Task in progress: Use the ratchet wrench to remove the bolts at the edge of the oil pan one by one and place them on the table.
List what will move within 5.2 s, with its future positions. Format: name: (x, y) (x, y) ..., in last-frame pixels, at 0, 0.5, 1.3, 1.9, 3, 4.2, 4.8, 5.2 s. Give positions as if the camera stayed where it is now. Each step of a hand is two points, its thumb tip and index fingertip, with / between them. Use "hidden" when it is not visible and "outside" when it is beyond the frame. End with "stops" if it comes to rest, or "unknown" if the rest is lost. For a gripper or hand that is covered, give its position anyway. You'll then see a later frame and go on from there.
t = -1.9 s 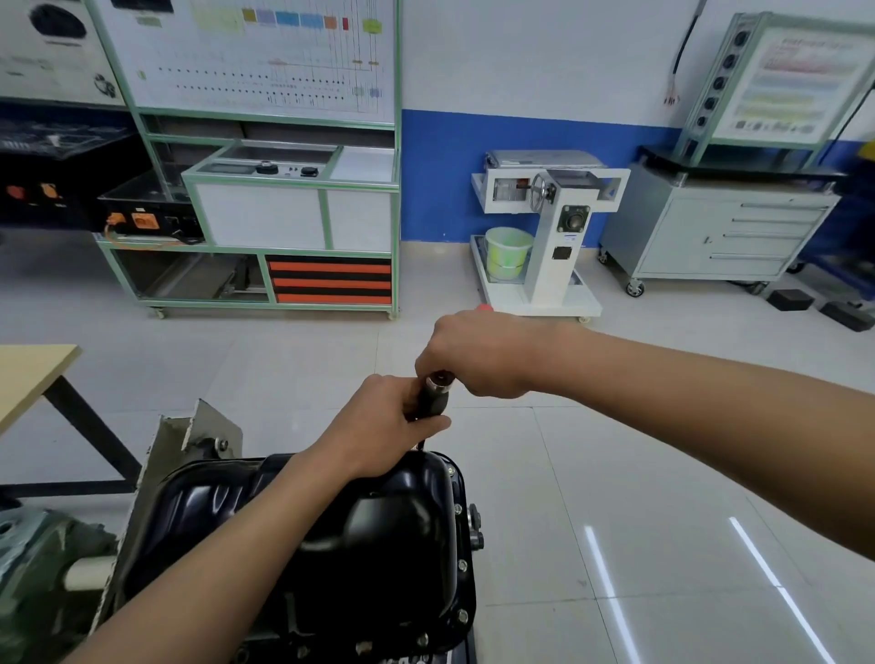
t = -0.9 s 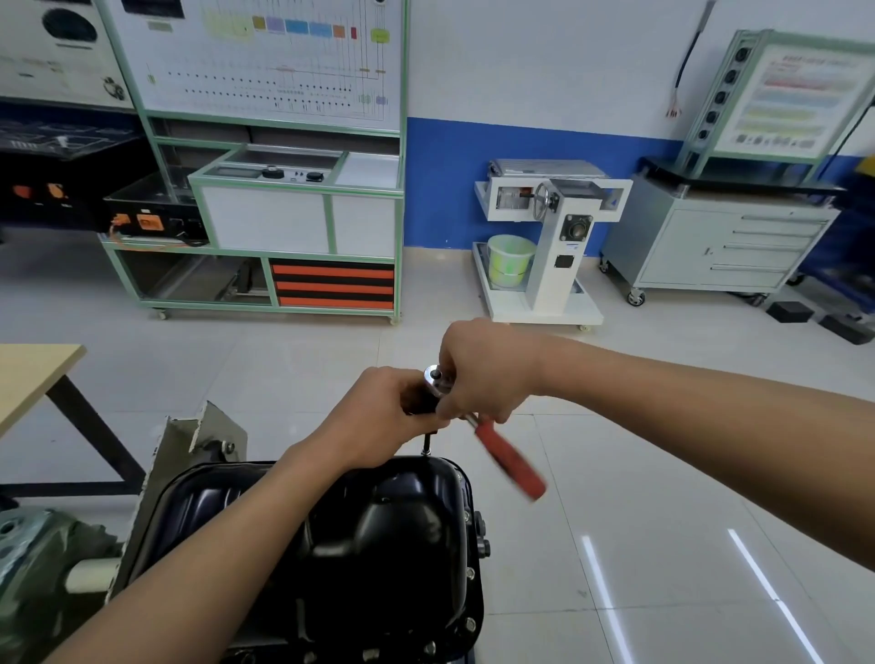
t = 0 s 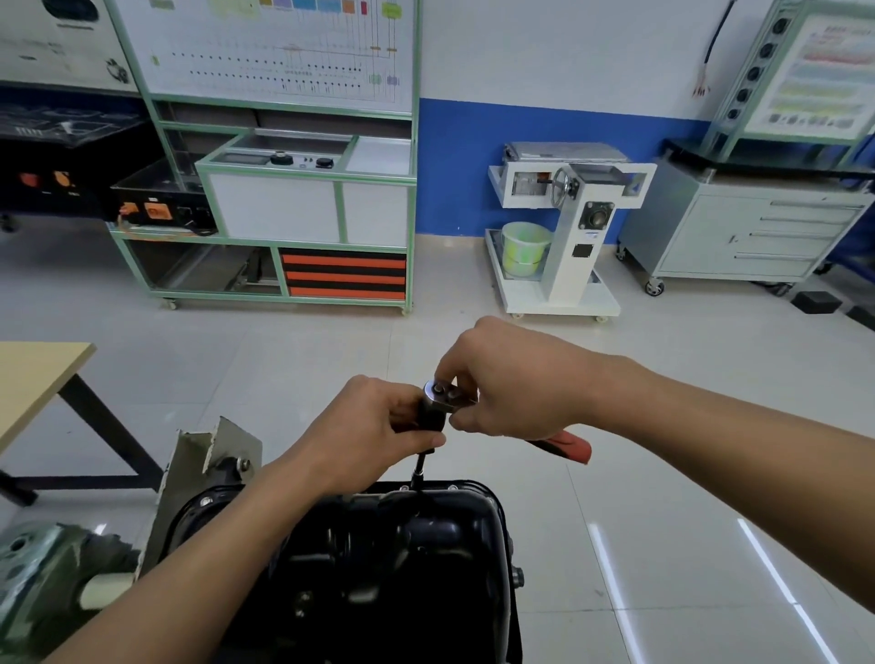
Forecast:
red-handled ratchet wrench with socket extension: (448, 403) (432, 395) (416, 416) (443, 471) (416, 423) (370, 398) (359, 415) (360, 433)
left hand: (435, 439)/(444, 417) (420, 434)/(432, 408) (429, 447)/(423, 442) (435, 448)/(427, 445) (429, 456)/(425, 446) (374, 433)/(379, 415) (369, 451)/(369, 425) (376, 466)/(368, 446)
right hand: (451, 408)/(446, 401) (429, 400)/(432, 397) (450, 407)/(446, 412) (414, 460)/(447, 465) (442, 423)/(450, 422) (378, 404)/(377, 405) (366, 421)/(351, 423) (378, 425)/(365, 433)

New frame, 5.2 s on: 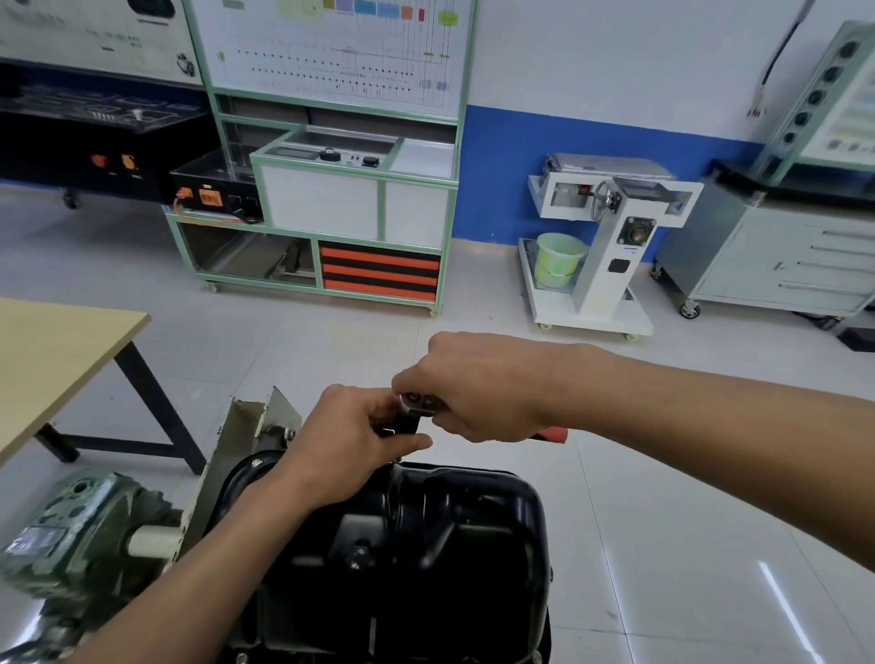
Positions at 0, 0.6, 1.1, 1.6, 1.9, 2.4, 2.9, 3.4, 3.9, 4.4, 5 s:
red-handled ratchet wrench with socket extension: (417, 408) (385, 402) (403, 415) (402, 402) (410, 396) (380, 369) (336, 361) (348, 378) (350, 402) (333, 414) (342, 398)
left hand: (427, 442)/(420, 423) (416, 417)/(388, 428) (413, 445)/(417, 423) (423, 432)/(419, 421) (420, 433)/(420, 419) (391, 411)/(387, 398) (342, 395)/(348, 372) (356, 412)/(363, 391) (366, 429)/(354, 432) (364, 423)/(342, 428) (361, 421)/(359, 407)
right hand: (438, 400)/(425, 407) (412, 395)/(387, 373) (425, 382)/(386, 398) (436, 388)/(432, 397) (441, 387)/(445, 394) (395, 367)/(367, 373) (340, 365)/(335, 365) (353, 387)/(354, 383) (355, 424)/(359, 413) (337, 379)/(313, 383) (373, 361)/(355, 373)

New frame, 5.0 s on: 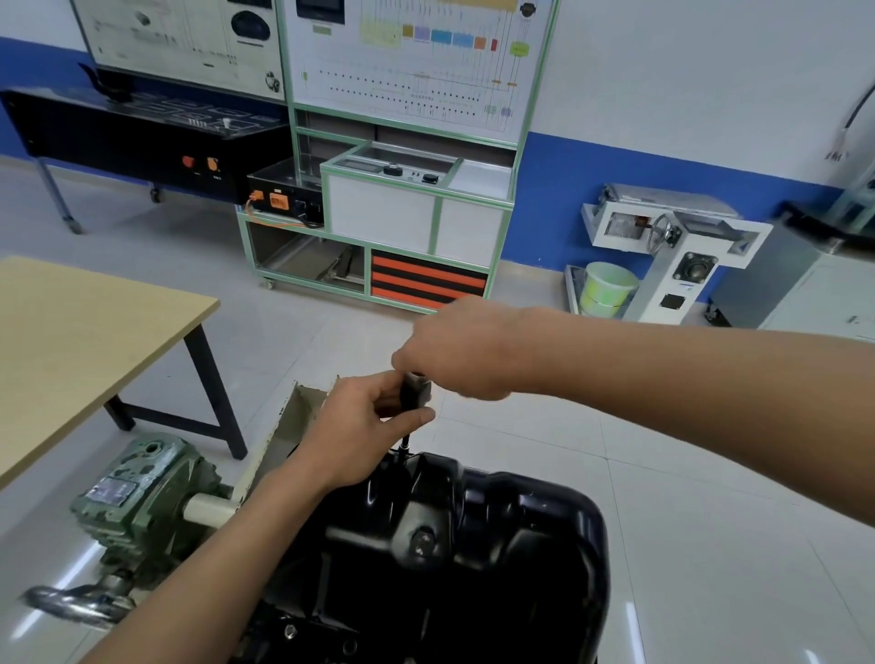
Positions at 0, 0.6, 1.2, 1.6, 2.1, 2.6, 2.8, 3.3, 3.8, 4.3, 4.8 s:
red-handled ratchet wrench with socket extension: (414, 389) (409, 403) (380, 351) (365, 350) (389, 421) (364, 408) (370, 372) (373, 391) (368, 385) (365, 344) (392, 343)
left hand: (429, 415)/(430, 399) (430, 422)/(428, 408) (393, 382)/(388, 381) (378, 382)/(371, 381) (363, 405)/(363, 410) (371, 428)/(382, 413) (372, 403)/(376, 392) (376, 421)/(376, 403) (376, 410)/(378, 393) (363, 363)/(351, 352) (370, 388)/(373, 368)
right hand: (449, 357)/(429, 367) (433, 363)/(409, 370) (387, 363)/(393, 354) (368, 361)/(377, 351) (367, 387)/(373, 395) (378, 369)/(351, 372) (384, 377)/(390, 373) (403, 366)/(390, 372) (392, 351)/(374, 361) (383, 398)/(394, 391) (447, 344)/(445, 356)

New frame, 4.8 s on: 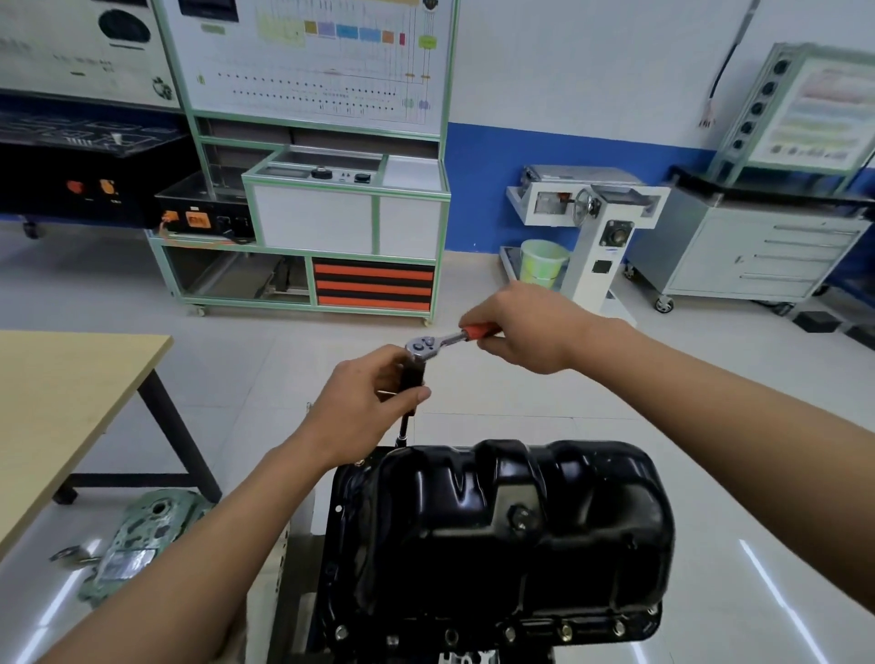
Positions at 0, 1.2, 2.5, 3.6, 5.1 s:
red-handled ratchet wrench with socket extension: (435, 345) (428, 361) (387, 410) (393, 377) (387, 419)
left hand: (423, 392)/(423, 372) (422, 391)/(426, 384) (373, 400)/(379, 396) (391, 347)/(378, 405) (375, 341)/(379, 391)
right hand: (485, 337)/(487, 348) (469, 350)/(482, 351) (402, 442)/(442, 450) (420, 380)/(432, 371) (374, 460)/(435, 462)

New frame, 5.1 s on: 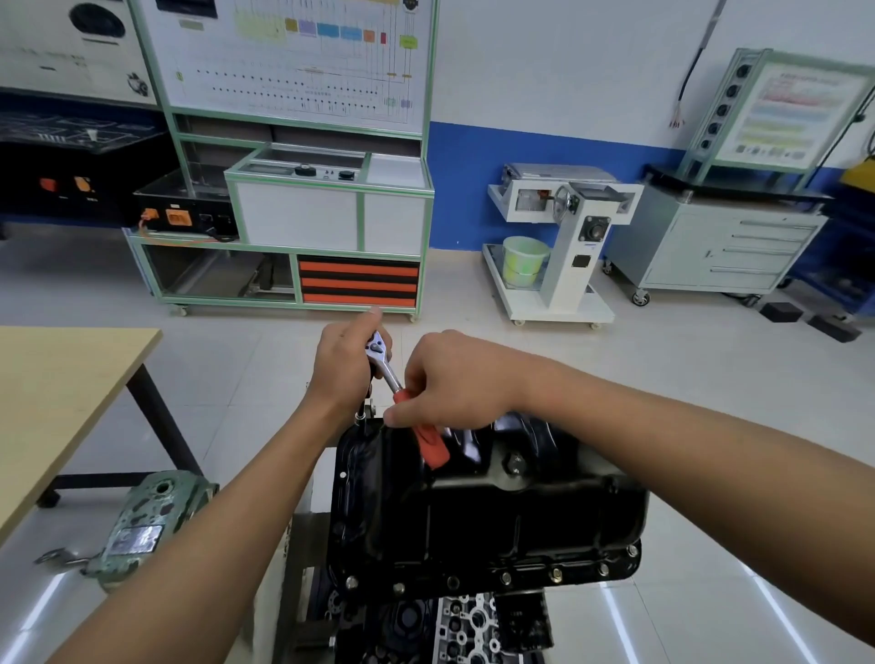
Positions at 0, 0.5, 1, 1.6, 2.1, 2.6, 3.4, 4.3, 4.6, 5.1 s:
red-handled ratchet wrench with socket extension: (391, 379) (399, 339) (398, 375) (394, 345) (391, 381) (392, 357) (402, 340) (405, 377) (401, 353) (398, 343)
left hand: (378, 310)/(381, 359) (417, 350)/(401, 392) (395, 311)/(393, 361) (399, 316)/(389, 378) (383, 304)/(390, 364) (406, 324)/(395, 388) (390, 309)/(398, 366) (400, 306)/(396, 361) (401, 331)/(398, 377) (384, 303)/(385, 368)
right hand: (383, 412)/(438, 412) (426, 332)/(399, 315) (390, 408)/(444, 410) (441, 341)/(413, 320) (381, 409)/(425, 415) (424, 337)/(383, 314) (431, 339)/(435, 343) (393, 397)/(443, 397) (439, 340)/(439, 341) (419, 349)/(432, 343)

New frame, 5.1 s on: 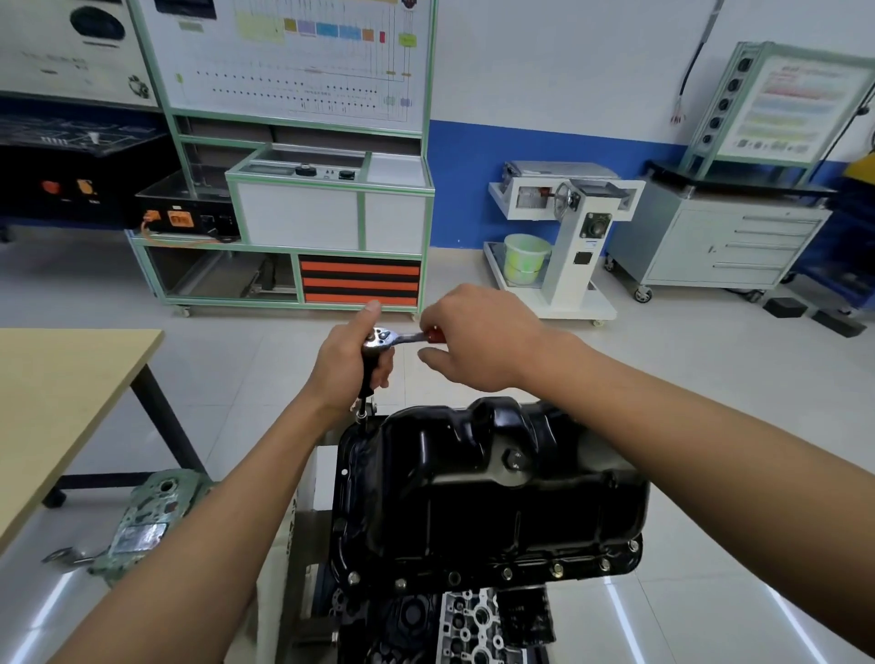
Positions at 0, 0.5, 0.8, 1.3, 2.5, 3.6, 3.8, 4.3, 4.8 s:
red-handled ratchet wrench with socket extension: (398, 340) (400, 366) (401, 349) (406, 343) (394, 333) (383, 327) (394, 337) (395, 342) (392, 332)
left hand: (383, 300)/(385, 365) (385, 313)/(394, 357) (395, 330)/(386, 376) (408, 315)/(398, 383) (389, 301)/(387, 357) (385, 301)/(378, 363) (378, 288)/(387, 351) (389, 316)/(392, 372) (379, 299)/(386, 355)
right hand: (419, 346)/(432, 340) (395, 385)/(431, 395) (434, 339)/(431, 347) (426, 341)/(426, 331) (413, 340)/(416, 332) (420, 331)/(398, 317) (408, 348)/(434, 349) (444, 344)/(423, 335) (419, 340)/(419, 330)

